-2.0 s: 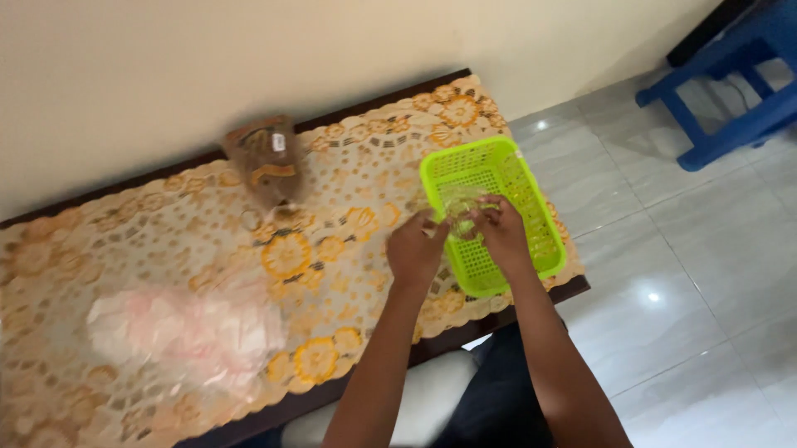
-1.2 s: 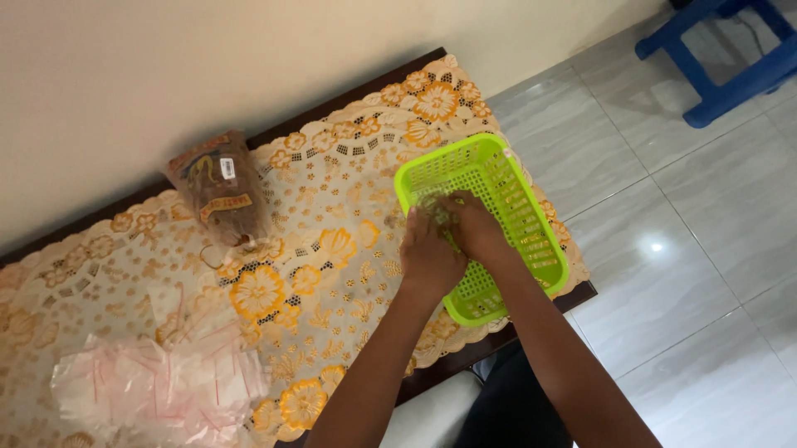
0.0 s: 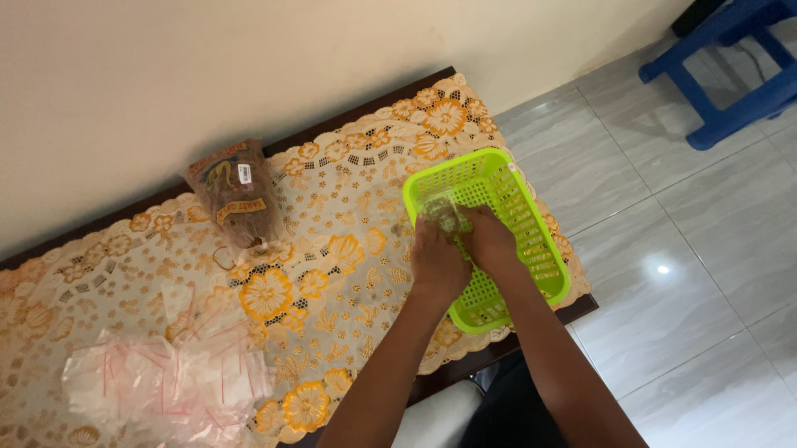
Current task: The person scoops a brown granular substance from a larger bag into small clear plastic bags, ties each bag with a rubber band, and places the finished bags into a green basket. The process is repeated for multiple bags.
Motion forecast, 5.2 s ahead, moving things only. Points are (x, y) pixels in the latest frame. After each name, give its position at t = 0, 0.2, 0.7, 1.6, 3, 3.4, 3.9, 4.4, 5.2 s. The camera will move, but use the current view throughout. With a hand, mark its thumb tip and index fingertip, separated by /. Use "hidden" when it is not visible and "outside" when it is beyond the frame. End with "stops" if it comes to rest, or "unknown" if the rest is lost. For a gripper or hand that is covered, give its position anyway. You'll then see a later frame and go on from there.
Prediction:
small empty clear plastic bag: hidden hidden hidden (225, 380) (267, 359) (291, 371) (316, 390) (293, 345) (283, 337)
left hand: (471, 260)/(443, 261) (469, 258)/(453, 235) (334, 314)/(332, 296) (221, 405)/(225, 396) (259, 383)/(263, 379) (273, 384)/(273, 370) (337, 405)/(306, 365) (288, 368)/(280, 332) (300, 352)/(290, 317)
right hand: (465, 232)/(460, 207) (460, 229)/(454, 208) (339, 283)/(332, 273) (245, 377)/(242, 360) (287, 349)/(287, 344) (300, 367)/(302, 356) (312, 368)/(320, 357) (298, 299)/(303, 290) (278, 260)/(278, 251)

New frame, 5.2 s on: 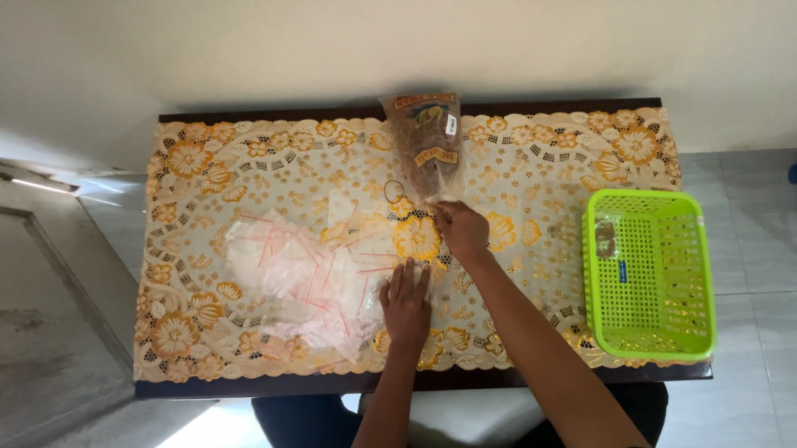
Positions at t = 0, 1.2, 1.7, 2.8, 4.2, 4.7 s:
small empty clear plastic bag: (412, 281) (448, 323) (461, 347) (463, 357) (479, 368) (481, 359)
left hand: (420, 300)/(428, 267) (436, 325)/(442, 306) (445, 349)/(458, 326) (473, 356)/(473, 354) (494, 407)/(497, 340) (492, 388)/(495, 335)
right hand: (437, 212)/(436, 204) (493, 340)/(485, 334) (478, 346)/(470, 347) (469, 347)/(477, 360) (489, 358)/(493, 370) (492, 348)/(493, 358)

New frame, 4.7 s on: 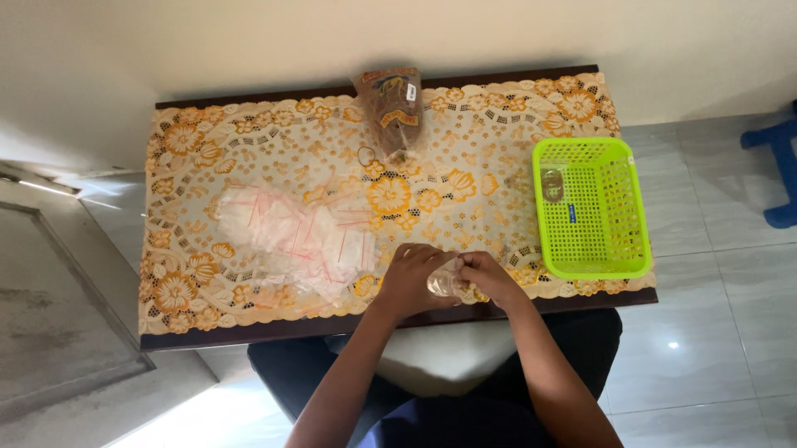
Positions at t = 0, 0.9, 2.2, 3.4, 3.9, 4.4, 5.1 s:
small empty clear plastic bag: (446, 279) (434, 263) (438, 256) (429, 259) (433, 273) (435, 279) (435, 283)
left hand: (455, 301)/(454, 254) (451, 281)/(433, 243) (439, 254)/(434, 249) (418, 246)/(410, 253) (398, 237)/(451, 247) (411, 242)/(457, 247) (415, 247)/(462, 262)
right hand: (456, 271)/(457, 280) (460, 257)/(449, 233) (451, 255)/(452, 261) (442, 271)/(442, 262) (452, 265)/(450, 273) (448, 261)/(452, 259) (456, 255)/(456, 256)

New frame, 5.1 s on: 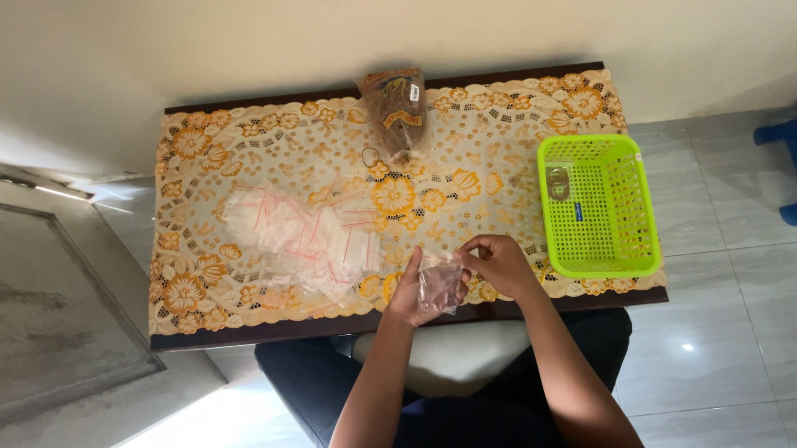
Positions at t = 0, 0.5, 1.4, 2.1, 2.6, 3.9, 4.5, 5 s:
right hand: (458, 255)/(459, 256) (460, 239)/(444, 229) (443, 245)/(442, 247) (449, 250)/(446, 255) (441, 254)/(439, 253) (452, 276)/(430, 255) (449, 275)/(428, 238) (465, 277)/(432, 261)

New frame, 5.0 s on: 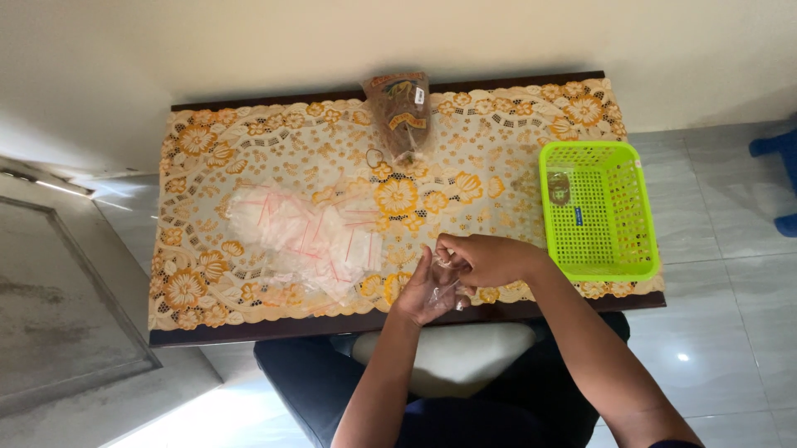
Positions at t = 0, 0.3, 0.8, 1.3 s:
right hand: (467, 276)/(435, 260) (462, 278)/(428, 250) (447, 273)/(445, 255) (446, 287)/(450, 280)

